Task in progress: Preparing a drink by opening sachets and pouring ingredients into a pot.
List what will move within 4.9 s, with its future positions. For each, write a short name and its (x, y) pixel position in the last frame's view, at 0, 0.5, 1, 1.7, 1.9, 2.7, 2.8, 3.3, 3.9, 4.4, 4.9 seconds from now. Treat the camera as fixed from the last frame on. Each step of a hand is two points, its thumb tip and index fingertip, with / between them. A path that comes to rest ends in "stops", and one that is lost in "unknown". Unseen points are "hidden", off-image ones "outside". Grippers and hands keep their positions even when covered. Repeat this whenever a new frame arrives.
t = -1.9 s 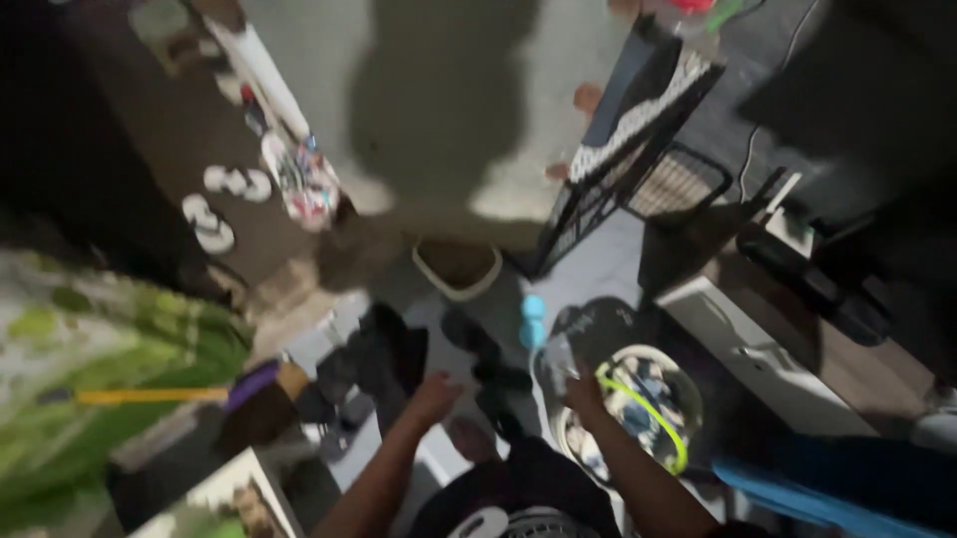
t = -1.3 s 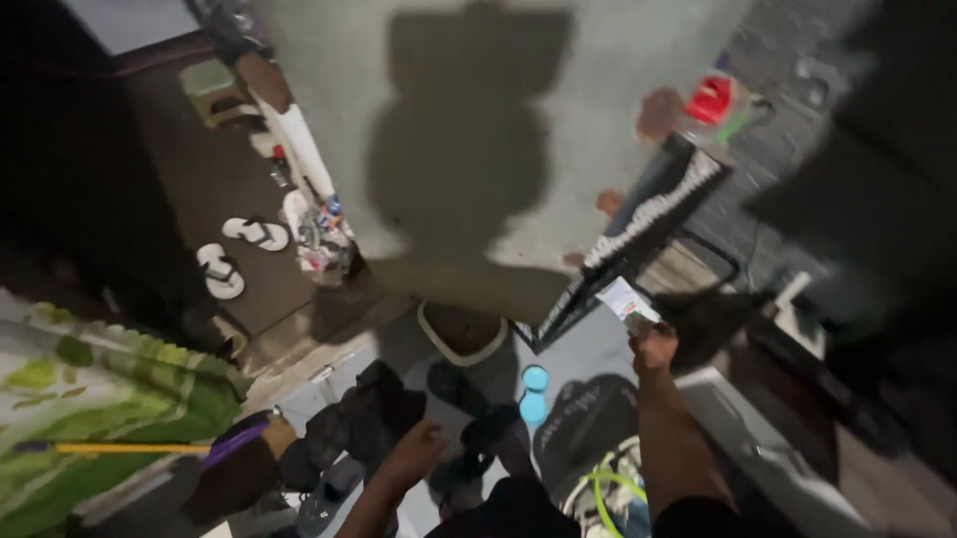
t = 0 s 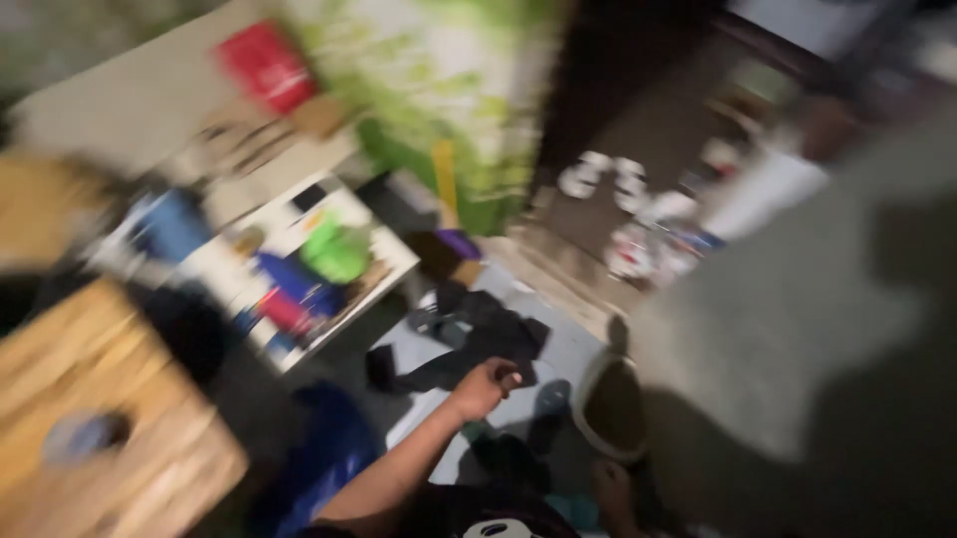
left hand: (521, 378)/(514, 369) (201, 515)/(209, 517) outside outside outside outside outside outside outside unknown
right hand: (588, 446)/(586, 444) (332, 344)/(329, 337) (147, 509)/(144, 509) outside outside outside outside outside outside unknown

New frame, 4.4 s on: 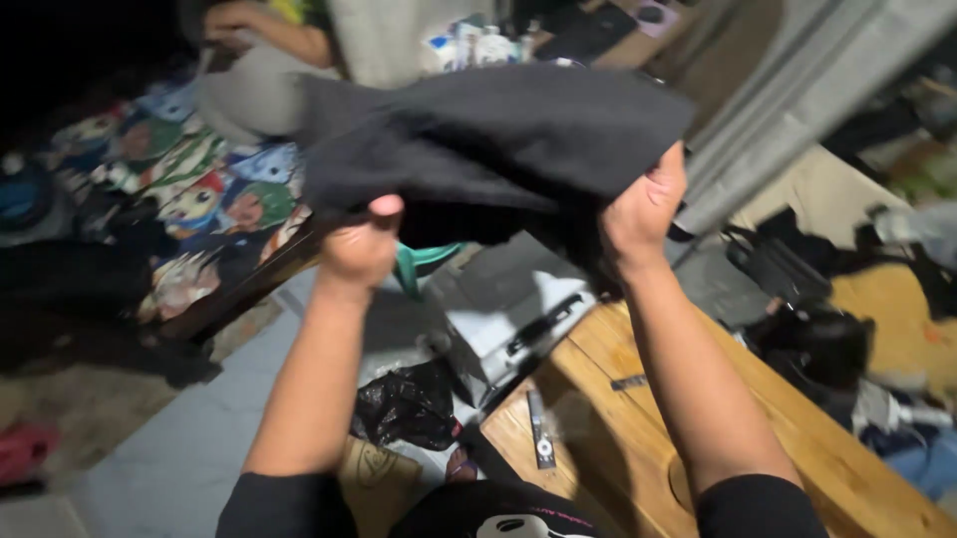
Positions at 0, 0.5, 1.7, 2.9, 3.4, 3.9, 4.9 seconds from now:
black garment: (493, 146) (326, 294) (359, 359) (308, 253) (502, 201) (518, 286) (525, 257)
left hand: (400, 192)/(398, 172) (238, 288)/(170, 301) (232, 385)/(229, 370) (149, 233)/(103, 180) (380, 291)/(372, 269) (486, 370)/(463, 351) (506, 304)/(464, 266)
right hand: (609, 142)/(622, 118) (446, 211)/(434, 189) (446, 257)/(455, 263) (432, 174)/(424, 160) (626, 141)/(612, 110) (589, 293)/(601, 282) (591, 231)/(600, 221)

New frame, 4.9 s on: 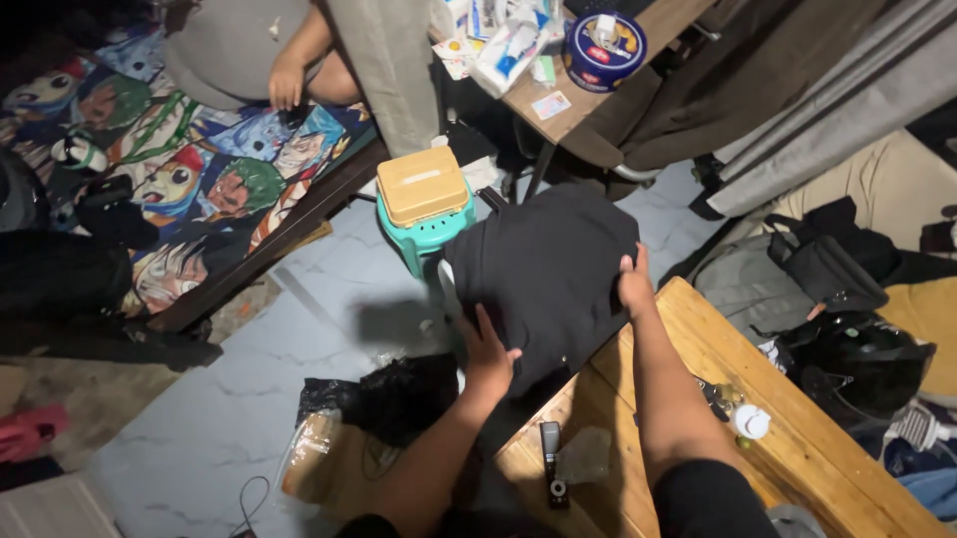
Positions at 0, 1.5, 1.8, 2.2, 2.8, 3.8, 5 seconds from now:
black garment: (546, 284) (536, 264) stops
keys with black fob and strap: (718, 399) (681, 394) (688, 417) (664, 471) (605, 524) (432, 474) (459, 343)
left hand: (523, 351)/(476, 308) (531, 487)/(530, 462) (561, 490)/(559, 467) (597, 485)/(601, 483) (638, 513)/(652, 507) (416, 499)/(417, 469) (438, 301)/(461, 314)
right hand: (626, 256)/(636, 241) (692, 407)/(701, 388) (706, 432)/(714, 425) (692, 502)/(701, 495) outside (467, 517)/(463, 473) (470, 324)/(460, 313)

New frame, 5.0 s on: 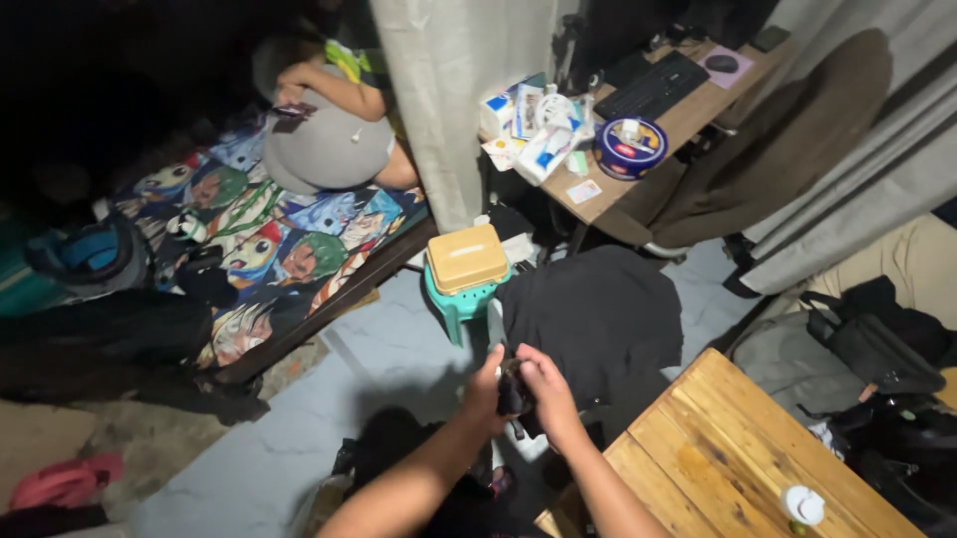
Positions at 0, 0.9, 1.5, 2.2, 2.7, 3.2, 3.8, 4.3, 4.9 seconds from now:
keys with black fob and strap: (513, 389) (584, 228) (625, 187) (610, 179) (602, 181) stops
sachet of tan powder: (637, 524) (637, 524) (637, 524) (637, 524) (637, 524) (637, 524) (637, 524) outside (612, 513)
small pale pink card: (583, 191) (583, 191) (586, 179) (576, 179) (569, 178) stops
left hand: (497, 347)/(517, 361) (568, 208)/(577, 222) (577, 191)/(588, 181) (569, 186)/(579, 176) (569, 180)/(576, 163) (609, 184)/(627, 146) (633, 470)/(668, 445) outside outside/(639, 514)
right hand: (528, 367)/(518, 358) (582, 208)/(599, 193) (614, 175)/(636, 168) (600, 170)/(620, 161) (597, 178)/(626, 182) (625, 217)/(667, 220) outside outside outside

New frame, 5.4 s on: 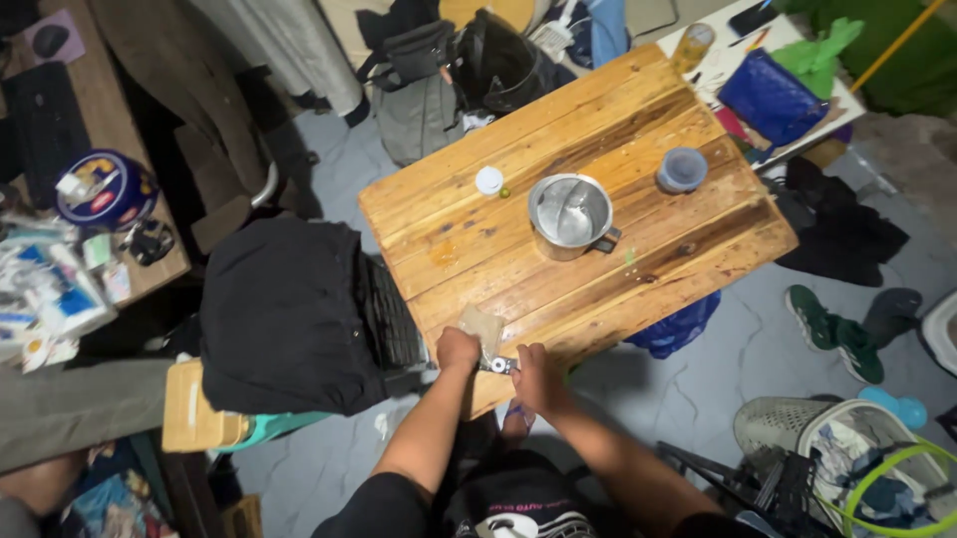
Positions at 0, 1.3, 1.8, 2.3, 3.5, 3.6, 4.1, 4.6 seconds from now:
sachet of tan powder: (481, 329) (536, 332) (594, 350) (585, 356) (533, 332) (532, 334) (528, 331) (457, 366)
bluish lidded plastic cup: (682, 170) (682, 170) (682, 170) (682, 170) (681, 186) (679, 200) (625, 323) (514, 361)
left hand: (475, 336)/(457, 337) (519, 316)/(519, 312) (600, 336)/(606, 336) (601, 348)/(587, 351) (575, 321)/(580, 316) (575, 324)/(579, 320) (565, 326)/(570, 319) (471, 368)/(477, 360)
right hand: (511, 373)/(517, 349) (543, 321)/(535, 311) (628, 339)/(617, 320) (622, 353)/(606, 339) (696, 204)/(676, 163) (700, 220)/(674, 180) (659, 341)/(613, 296) (540, 359)/(512, 312)

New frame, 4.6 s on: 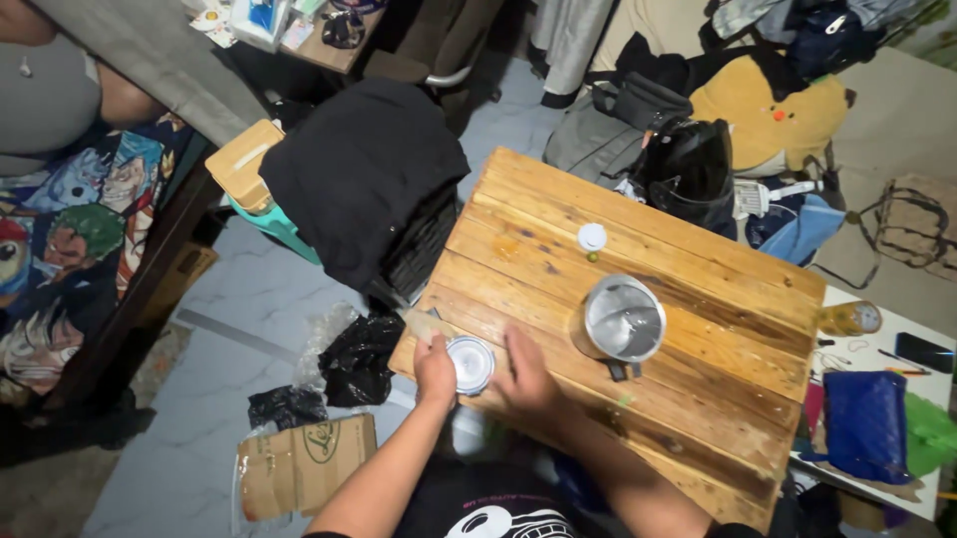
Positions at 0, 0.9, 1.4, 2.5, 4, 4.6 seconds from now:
sachet of tan powder: (428, 326) (366, 301) (380, 282) (610, 416) outside outside
bluish lidded plastic cup: (468, 365) (399, 346) (408, 329) (593, 478) outside outside
small white round lid: (592, 236) (592, 236) (597, 223) (533, 299) stops
small green citrus fruit: (592, 256) hidden hidden (744, 509) outside hidden
left hand: (436, 332)/(446, 333) (372, 306)/(384, 312) (385, 286)/(396, 288) (614, 429)/(610, 432) outside outside
right hand: (487, 381)/(506, 328) (601, 236)/(612, 235) (577, 222)/(612, 217) (765, 520)/(753, 510) outside outside

